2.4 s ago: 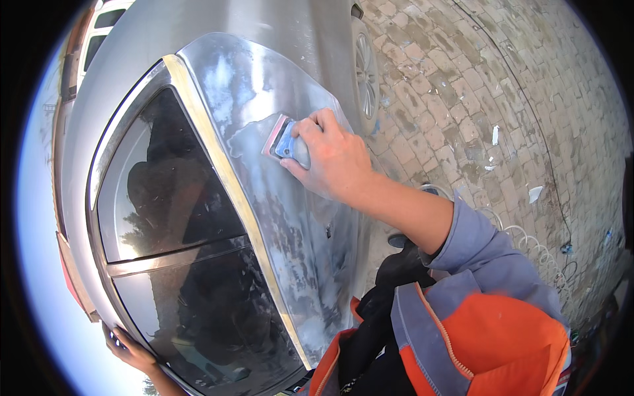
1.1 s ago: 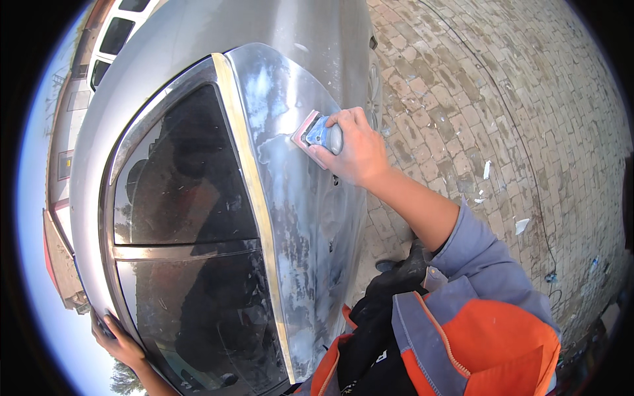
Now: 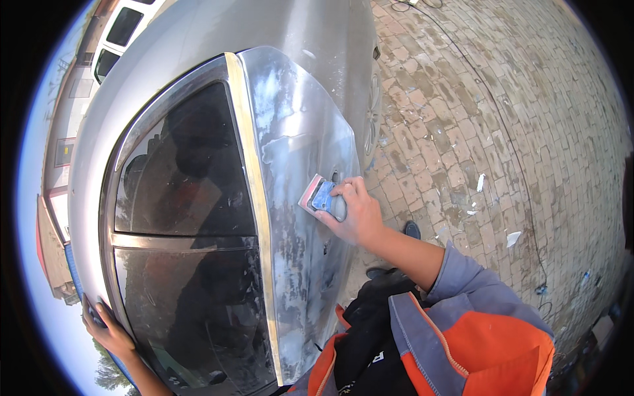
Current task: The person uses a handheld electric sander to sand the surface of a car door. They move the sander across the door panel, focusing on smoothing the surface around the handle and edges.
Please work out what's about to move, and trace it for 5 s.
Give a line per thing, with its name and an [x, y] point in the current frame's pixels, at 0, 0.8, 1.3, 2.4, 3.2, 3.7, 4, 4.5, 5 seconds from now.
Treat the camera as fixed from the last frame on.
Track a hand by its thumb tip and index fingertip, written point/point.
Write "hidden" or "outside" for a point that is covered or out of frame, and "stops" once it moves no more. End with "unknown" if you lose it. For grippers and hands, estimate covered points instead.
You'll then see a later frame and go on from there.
blue handheld sander with pink pad: [323, 198] [293, 211] [290, 201] [288, 200] [291, 200] [302, 259] [294, 203] [300, 246] [305, 271]
left hand: [95, 303]/[83, 296] [97, 300]/[83, 293] [98, 297]/[83, 290] [100, 296]/[83, 290] [99, 297]/[83, 290] [98, 294]/[82, 288] [98, 294]/[81, 289] [97, 292]/[80, 285] [95, 291]/[79, 283]
right hand: [321, 214]/[334, 191] [305, 230]/[302, 211] [302, 217]/[296, 201] [301, 217]/[296, 201] [302, 215]/[299, 196] [308, 273]/[307, 259] [299, 217]/[305, 198] [306, 260]/[309, 245] [310, 286]/[311, 275]

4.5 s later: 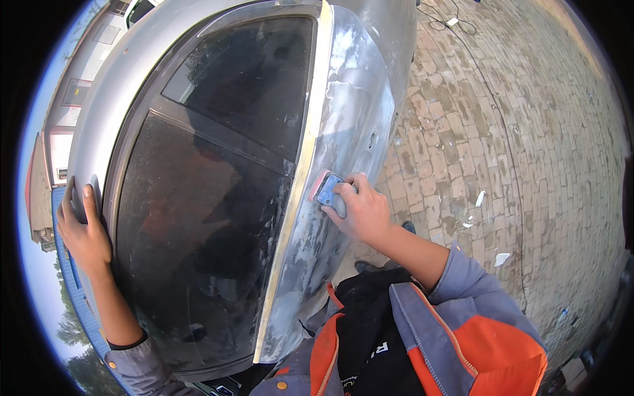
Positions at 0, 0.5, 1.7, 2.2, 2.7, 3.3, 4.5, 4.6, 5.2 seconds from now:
blue handheld sander with pink pad: [329, 192] [325, 222] [342, 207] [351, 172] [311, 239] [314, 247] [417, 233] [415, 231] [369, 191]
left hand: [86, 188]/[69, 181] [85, 186]/[68, 178] [82, 186]/[67, 177] [83, 184]/[67, 176] [86, 183]/[67, 174] [87, 180]/[67, 173] [354, 223]/[351, 184] [351, 217]/[350, 178] [330, 184]/[325, 151]
right hand: [330, 209]/[339, 192] [326, 240]/[332, 226] [338, 223]/[355, 207] [345, 187]/[363, 173] [314, 256]/[316, 243] [318, 263]/[321, 251] [417, 242]/[426, 226] [414, 240]/[423, 224] [366, 203]/[377, 189]

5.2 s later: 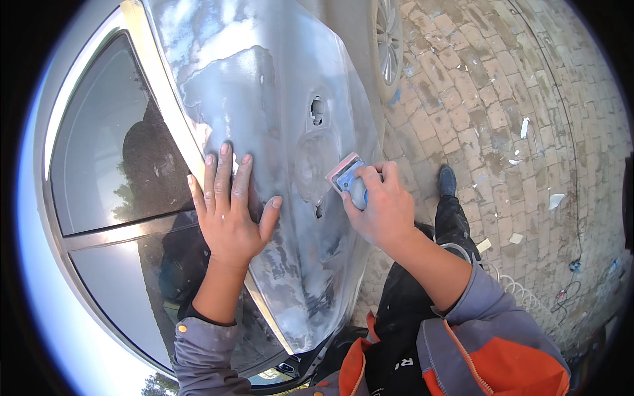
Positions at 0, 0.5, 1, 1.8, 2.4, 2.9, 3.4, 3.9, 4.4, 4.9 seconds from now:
blue handheld sander with pink pad: [350, 178] [352, 167] [351, 169] [349, 141] [351, 154] [352, 183] [348, 183] [335, 196] [328, 187] [310, 170]
left hand: [276, 198]/[250, 160] [282, 199]/[259, 165] [284, 199]/[261, 165] stops
right hand: [350, 196]/[361, 172] [353, 184]/[363, 163] [352, 183]/[364, 162] [346, 162]/[359, 144] [349, 172]/[361, 154] [353, 193]/[367, 172] [349, 197]/[361, 172] [336, 201]/[352, 175] [326, 186]/[344, 164] [311, 165]/[329, 152]

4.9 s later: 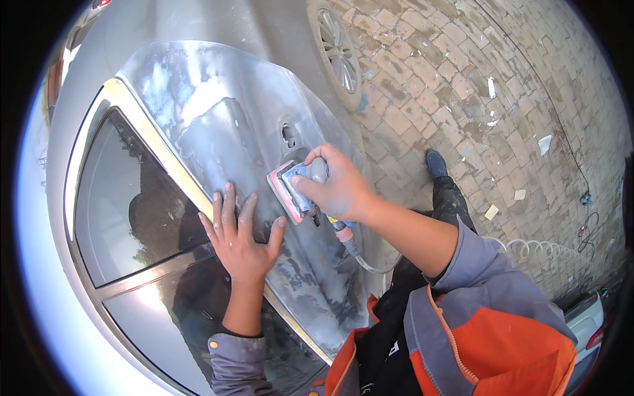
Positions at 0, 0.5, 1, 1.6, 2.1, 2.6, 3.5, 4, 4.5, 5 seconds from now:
blue handheld sander with pink pad: [297, 187] [300, 197] [293, 181] [299, 201] [306, 194] [307, 182] [307, 175] [314, 179] [310, 189] [307, 191]
right hand: [296, 182]/[309, 168] [299, 194]/[308, 177] [291, 178]/[308, 165] [300, 199]/[310, 184] [307, 201]/[313, 180] [313, 201]/[315, 180] [318, 195]/[317, 185] [328, 199]/[322, 185] [327, 203]/[321, 189] [320, 209]/[317, 191]

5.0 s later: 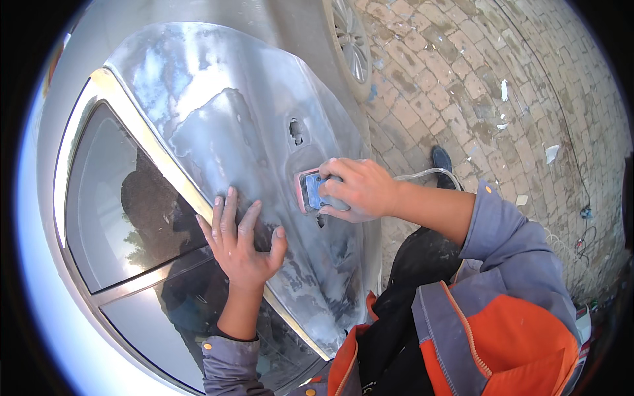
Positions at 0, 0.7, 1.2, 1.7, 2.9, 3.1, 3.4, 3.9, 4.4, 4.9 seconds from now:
blue handheld sander with pink pad: [313, 190] [324, 159] [325, 148] [328, 147] [328, 213] [331, 191] [346, 201] [346, 211] [356, 187] [349, 206]
left hand: [277, 228]/[257, 204] [277, 227]/[258, 204] [277, 227]/[257, 203] [277, 227]/[256, 203] [278, 224]/[258, 200] [278, 223]/[258, 201] [277, 223]/[256, 200] [275, 220]/[255, 197] [272, 216]/[254, 193] [277, 207]/[259, 188]
right hand: [326, 210]/[324, 192] [332, 183]/[327, 175] [332, 171]/[325, 165] [329, 169]/[330, 162] [326, 212]/[339, 189] [332, 204]/[345, 182] [342, 206]/[359, 189] [344, 217]/[361, 204] [354, 188]/[367, 171] [348, 206]/[363, 194]

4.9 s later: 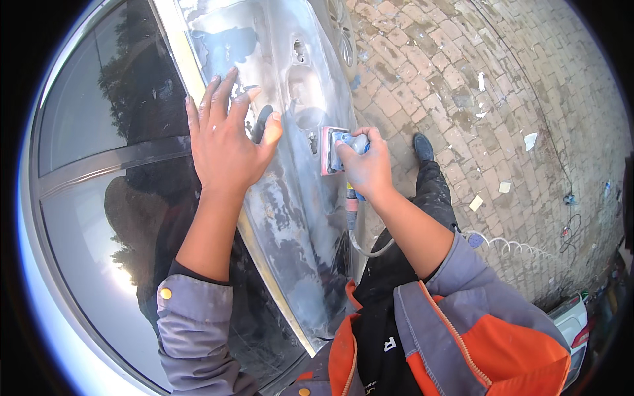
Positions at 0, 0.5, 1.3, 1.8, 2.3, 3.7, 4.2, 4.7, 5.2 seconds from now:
blue handheld sander with pink pad: [341, 149] [341, 144] [343, 167] [309, 148] [291, 148] [336, 274] [340, 311] [330, 315] [326, 320]
left hand: [271, 115]/[256, 92] [273, 113]/[257, 91] [272, 116]/[255, 93] [271, 117]/[253, 94] [254, 115]/[248, 89] [351, 285]/[363, 258] [353, 317]/[358, 292] [339, 327]/[354, 299] [331, 333]/[351, 307]
right hand: [340, 147]/[354, 138] [337, 140]/[353, 132] [337, 162]/[353, 151] [307, 166]/[324, 144] [293, 169]/[304, 141] [348, 285]/[335, 284] [350, 325]/[337, 326] [342, 326]/[333, 320] [336, 330]/[328, 322]

